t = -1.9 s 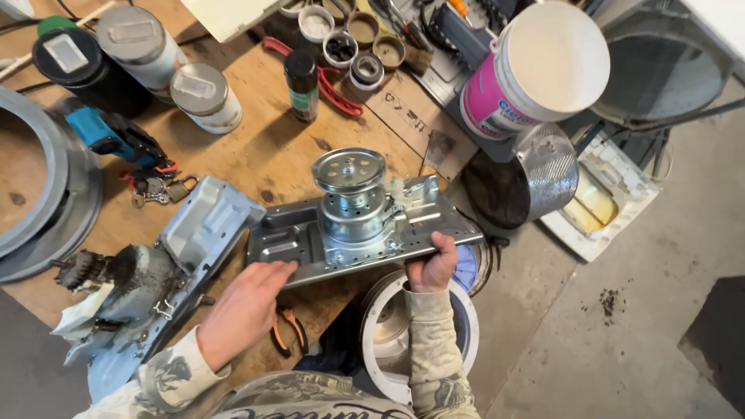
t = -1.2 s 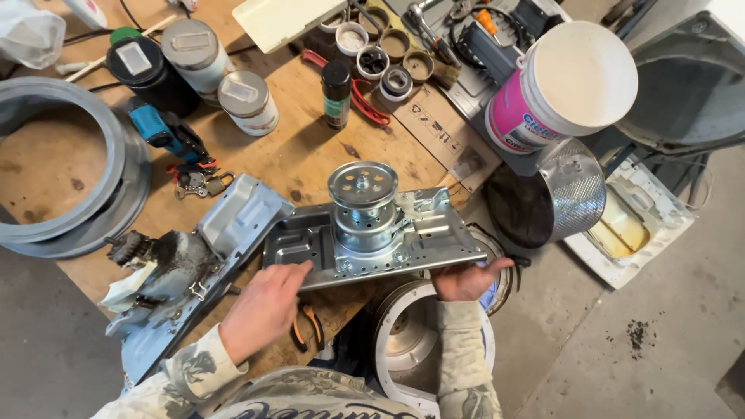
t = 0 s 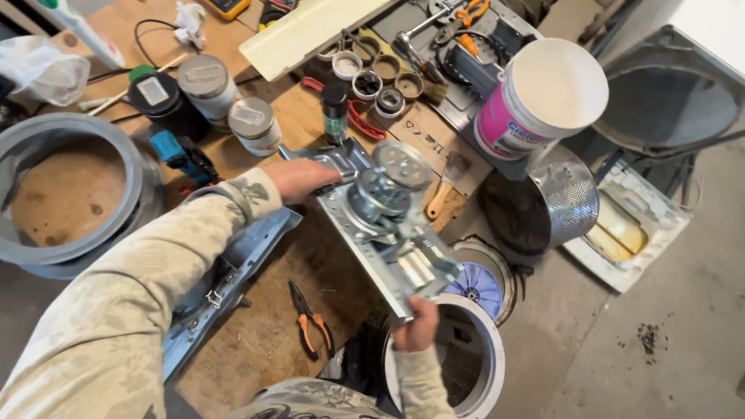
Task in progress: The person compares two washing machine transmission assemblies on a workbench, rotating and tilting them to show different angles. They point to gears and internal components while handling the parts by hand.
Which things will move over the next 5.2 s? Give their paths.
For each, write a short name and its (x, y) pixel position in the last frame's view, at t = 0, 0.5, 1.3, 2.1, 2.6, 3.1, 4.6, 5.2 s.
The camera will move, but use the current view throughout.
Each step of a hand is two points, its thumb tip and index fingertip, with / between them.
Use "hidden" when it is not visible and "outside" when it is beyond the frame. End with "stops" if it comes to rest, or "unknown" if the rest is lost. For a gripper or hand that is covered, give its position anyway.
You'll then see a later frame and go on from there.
shiny metal transmission assembly with pulley: (372, 212) (352, 219) (334, 207) (334, 207) (334, 207) (334, 207) (347, 202) (349, 201)
left hand: (315, 194)/(340, 181) (306, 181)/(322, 181) outside/(296, 410) unknown
right hand: (413, 298)/(414, 277) (360, 307)/(366, 285) (351, 352)/(338, 355) outside unknown

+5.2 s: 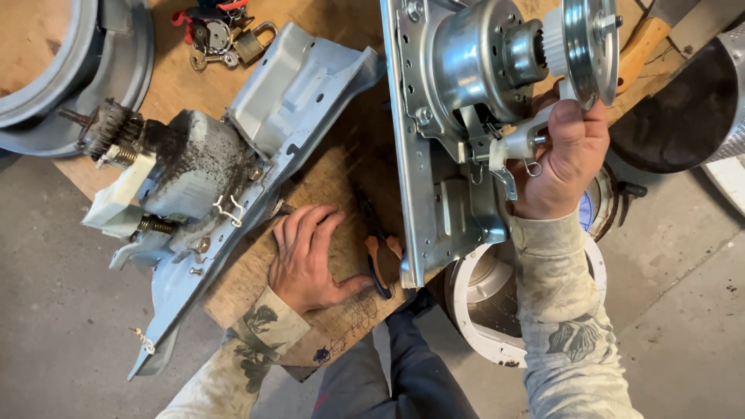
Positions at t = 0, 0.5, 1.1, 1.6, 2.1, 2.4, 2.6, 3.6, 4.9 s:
shiny metal transmission assembly with pulley: (471, 72) (470, 75) (465, 74) (457, 87) (435, 102) (410, 70) (399, 72) (365, 63) (361, 14)
dirty transmission assembly with gear and white lever: (204, 175) (204, 175) (204, 175) (204, 175) (204, 175) (204, 175) (204, 175) (204, 175) (195, 138)
left hand: (372, 283)/(337, 214) (372, 282)/(337, 214) (372, 282)/(337, 214) (371, 278)/(337, 211) (375, 277)/(335, 208) (375, 262)/(337, 195) (384, 259)/(351, 192) (154, 222)/(136, 178) (160, 170)/(150, 140)
right hand: (563, 108)/(561, 88) (563, 107)/(558, 90) (558, 114)/(555, 91) (546, 166)/(568, 95) (521, 160)/(545, 93) (509, 151)/(538, 83) (523, 148)/(538, 78) (520, 120)/(538, 56) (504, 90)/(519, 37)

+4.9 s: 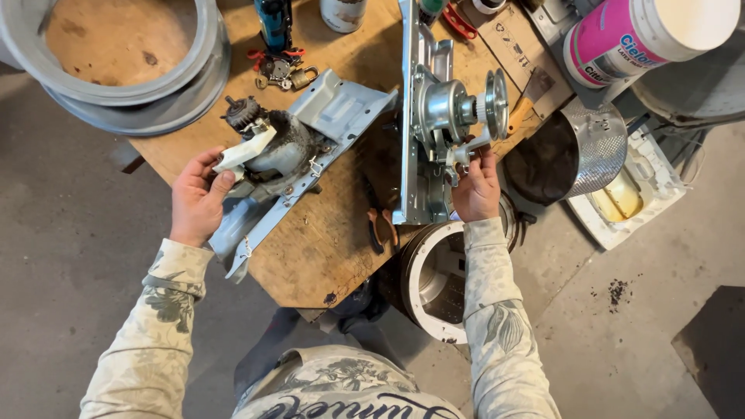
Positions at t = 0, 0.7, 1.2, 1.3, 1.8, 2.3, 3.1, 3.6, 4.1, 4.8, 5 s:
shiny metal transmission assembly with pulley: (440, 111) (441, 110) (455, 114) (458, 116) (475, 116) (485, 110) stops
dirty transmission assembly with gear and white lever: (285, 154) (284, 153) (288, 168) (288, 168) (298, 173) (307, 172) (314, 169) (314, 168) (318, 168) (330, 174) (331, 173)
left hand: (231, 173)/(225, 150) (238, 173)/(231, 150) (214, 182)/(228, 162) (210, 186)/(231, 169) (244, 197)/(257, 179) (265, 210)/(269, 181) (280, 225)/(281, 171) (280, 222)/(276, 171) (284, 214)/(282, 179) (294, 224)/(293, 184) (294, 228)/(296, 185)
right hand: (474, 162)/(480, 138) (466, 172)/(465, 164) (477, 187)/(473, 184) (478, 187)/(474, 185) (484, 183)/(479, 184) (486, 191)/(484, 184) (322, 254)/(322, 227) (315, 250)/(322, 228) (321, 227)/(331, 195) (331, 229)/(336, 204) (341, 234)/(345, 200)

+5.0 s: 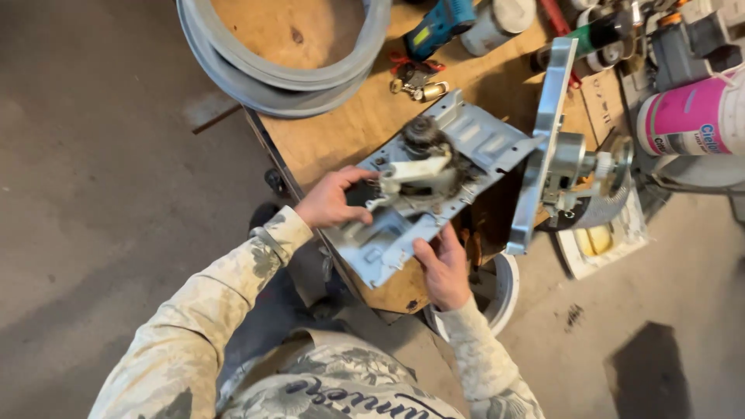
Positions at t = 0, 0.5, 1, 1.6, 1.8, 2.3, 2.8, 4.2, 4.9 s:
dirty transmission assembly with gear and white lever: (425, 180) (425, 177) (439, 187) (413, 169) (411, 174) (420, 184) (434, 178) (450, 230) (450, 230)
left hand: (373, 222)/(379, 178) (373, 220)/(382, 188) (327, 220)/(330, 212) (373, 176)/(387, 167) (371, 183)/(385, 174) (176, 236)/(166, 237) (390, 169)/(399, 161) (254, 264)/(245, 249) (252, 319)/(223, 305)
right hand: (418, 242)/(427, 209) (442, 248)/(446, 223) (440, 245)/(446, 221) (434, 248)/(440, 225) (437, 254)/(440, 231) (429, 247)/(437, 220) (424, 245)/(434, 217) (439, 261)/(443, 250) (527, 172)/(541, 166)

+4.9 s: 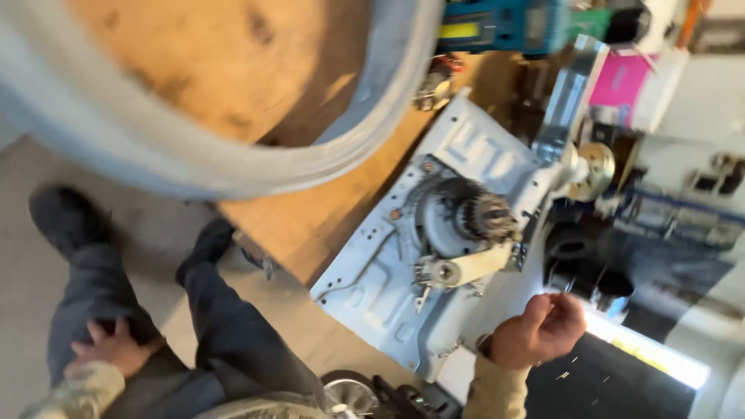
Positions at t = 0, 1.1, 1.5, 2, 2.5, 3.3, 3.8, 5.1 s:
shiny metal transmission assembly with pulley: (570, 157) (511, 257) (507, 273) (515, 291) (521, 291) (552, 295) (573, 285) (602, 301)
left hand: (169, 337)/(127, 313) (593, 341)/(607, 307) (575, 285)/(581, 269) (551, 277)/(556, 269) (535, 248)/(536, 238) (351, 359)/(351, 319) (41, 305)/(2, 311) unknown
right hand: (546, 299)/(561, 295) (490, 329)/(489, 317) (479, 324)/(476, 320) (496, 336)/(499, 340) (508, 355)/(515, 361) (517, 338)/(527, 336) (536, 323)/(544, 321) (518, 387)/(517, 386)

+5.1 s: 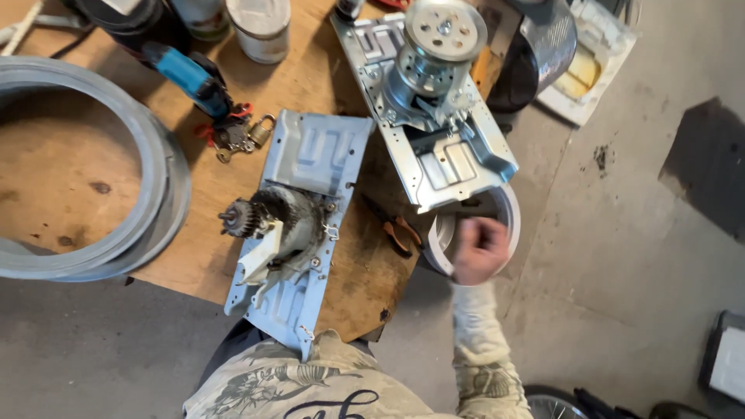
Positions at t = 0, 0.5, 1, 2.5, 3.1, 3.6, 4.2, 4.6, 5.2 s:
dirty transmission assembly with gear and white lever: (291, 229) (291, 229) (291, 229) (291, 229) (325, 212) (324, 260) (314, 230) (311, 226) (287, 233)
right hand: (471, 223)/(476, 222) (373, 270)/(381, 263) (373, 263)/(383, 254) (380, 254)/(388, 245) (380, 250)/(386, 233) (372, 267)/(373, 217) (359, 214)/(334, 179) (366, 209)/(342, 188) (365, 282)/(365, 262)

